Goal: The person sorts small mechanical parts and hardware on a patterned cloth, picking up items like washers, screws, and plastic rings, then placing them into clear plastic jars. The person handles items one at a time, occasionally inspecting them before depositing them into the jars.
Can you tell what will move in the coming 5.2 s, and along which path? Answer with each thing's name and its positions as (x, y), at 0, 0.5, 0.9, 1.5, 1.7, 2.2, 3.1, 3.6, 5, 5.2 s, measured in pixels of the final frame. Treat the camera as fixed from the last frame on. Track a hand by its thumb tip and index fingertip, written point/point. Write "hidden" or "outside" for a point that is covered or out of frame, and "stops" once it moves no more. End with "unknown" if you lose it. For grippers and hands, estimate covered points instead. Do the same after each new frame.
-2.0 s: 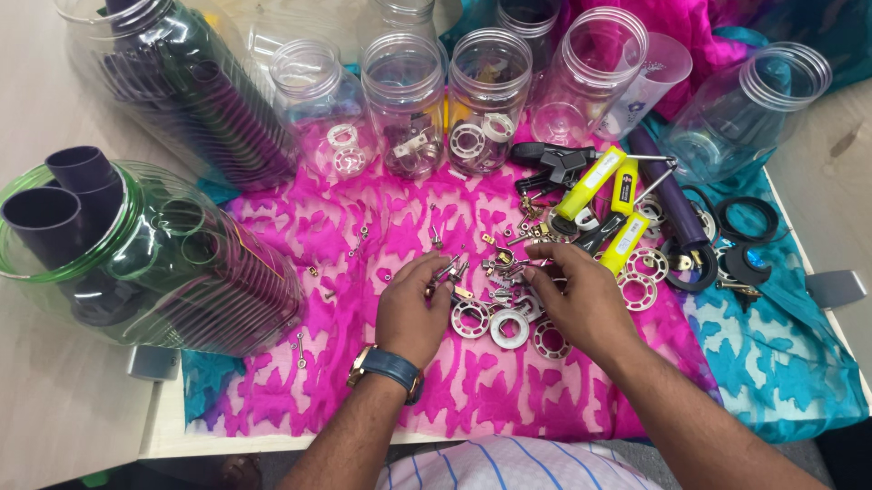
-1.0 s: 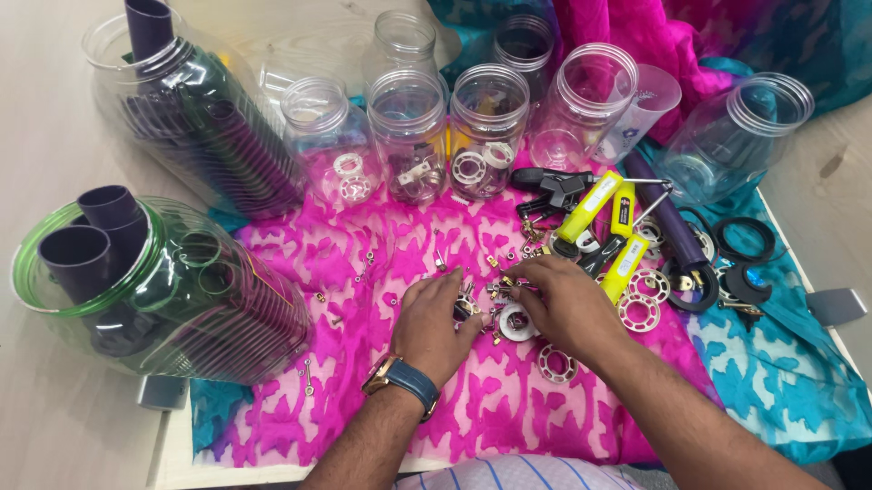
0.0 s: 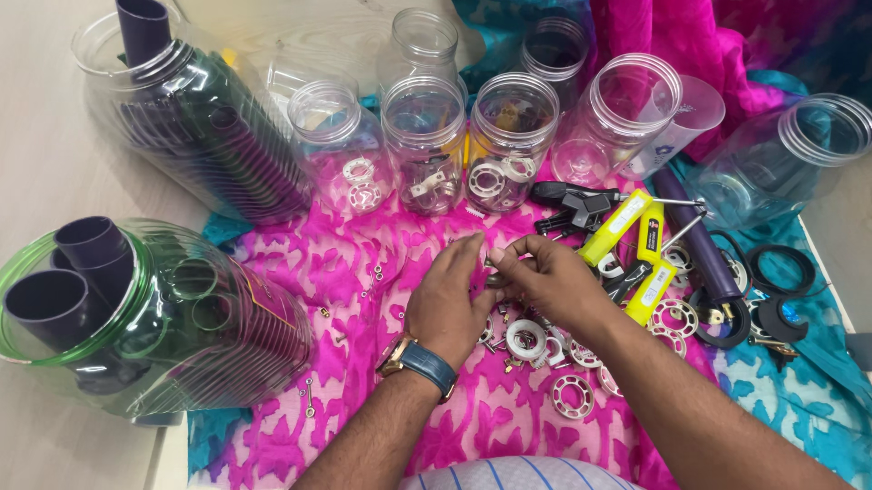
small round metal part: hidden (474, 268) (469, 267) (460, 275) (460, 274) (423, 208) hidden hidden hidden hidden
thin red and black wire: hidden hidden hidden (506, 268) (502, 268) (506, 244) (482, 254) stops
black plastic bracket: (568, 218) (568, 218) (568, 218) (568, 218) (568, 218) (568, 218) (577, 206) (554, 210) (517, 240) (517, 240)
left hand: (493, 293)/(479, 232) (476, 282)/(471, 268) (469, 285)/(464, 271) (464, 291)/(459, 278) (462, 293)/(459, 277) (468, 289)/(443, 241) (397, 247)/(372, 206) (377, 245)/(378, 221) (544, 303)/(545, 257) (553, 295)/(545, 260)
right hand: (494, 256)/(500, 267) (514, 254)/(523, 245) (537, 267)/(538, 248) (533, 271)/(542, 254) (514, 285)/(527, 265) (502, 267)/(511, 240) (537, 250)/(536, 213) (515, 260)/(517, 239) (546, 286)/(551, 269) (551, 296)/(546, 277)

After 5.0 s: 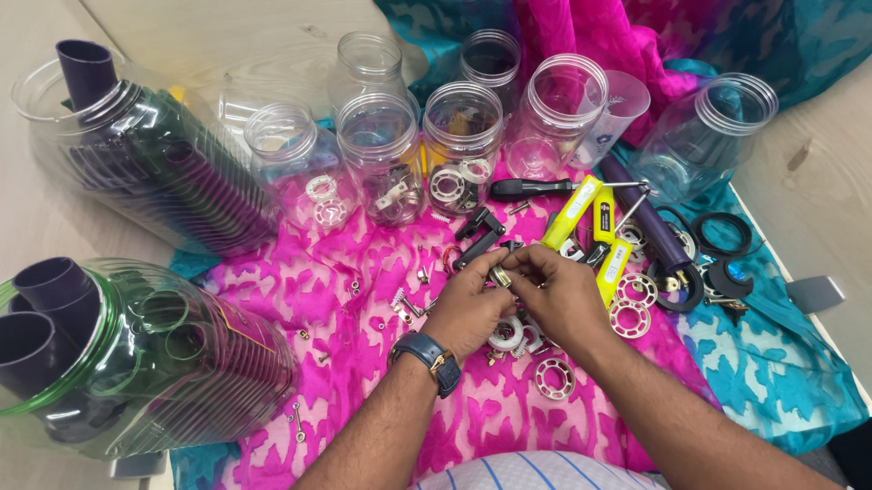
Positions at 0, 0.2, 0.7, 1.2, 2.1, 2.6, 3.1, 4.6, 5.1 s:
white perforated ring: (628, 317) (628, 317) (628, 317) (662, 341) (628, 339) stops
stack of round metal bearings: (500, 276) (494, 279) (501, 301) (528, 297) (501, 288) (419, 309) (423, 301) hidden hidden
yellow tool with black label: (604, 215) (604, 215) (604, 215) (621, 205) (616, 198) stops
yellow tool with white label: (613, 271) (613, 271) (613, 271) (629, 311) (640, 321) (622, 303) stops
black-handled screwdriver: (594, 257) (594, 257) (587, 271) (580, 286) (580, 286) (565, 272) (551, 259) hidden (590, 297)
left hand: (510, 294)/(506, 252) (516, 285)/(506, 255) (530, 317)/(511, 281) (555, 315)/(546, 288) (534, 289)/(511, 272) (450, 304)/(436, 298) (455, 298)/(439, 291) (428, 299)/(421, 296) (465, 241)/(451, 227)
right hand: (510, 278)/(512, 262) (515, 287)/(509, 270) (553, 273)/(569, 253) (590, 287)/(615, 237) (575, 278)/(577, 251) (521, 268)/(537, 219) (532, 306)/(547, 232) (520, 292)/(528, 276) (523, 234)/(528, 210)

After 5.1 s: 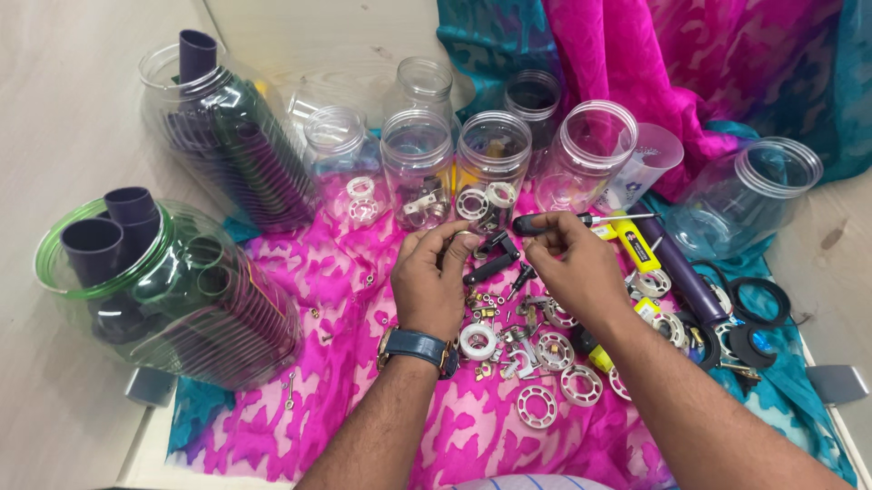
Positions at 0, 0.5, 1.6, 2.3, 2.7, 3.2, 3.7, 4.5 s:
thick white plastic ring: (477, 342) (477, 342) (477, 342) (477, 342) (478, 335) (470, 323) (475, 333) (470, 318)
white perforated ring: (537, 406) (537, 406) (537, 406) (537, 406) (532, 403) (530, 388) (525, 392) hidden
white perforated ring: (553, 351) (553, 351) (553, 351) (553, 351) (551, 345) (547, 335) stops
small brass fitting: (530, 244) (511, 161) hidden hidden hidden hidden hidden hidden
left hand: (472, 237)/(464, 226) (485, 152)/(471, 137) (507, 122)/(481, 111) (469, 271)/(460, 269) (476, 333)/(467, 311) (453, 329)/(455, 309) (469, 345)/(458, 312) (450, 333)/(439, 296)
right hand: (530, 247)/(539, 228) (509, 170)/(513, 155) (515, 139)/(529, 116) (519, 273)/(528, 252) (502, 348)/(510, 310) (498, 328)/(500, 306) (489, 339)/(486, 313) (471, 338)/(476, 317)

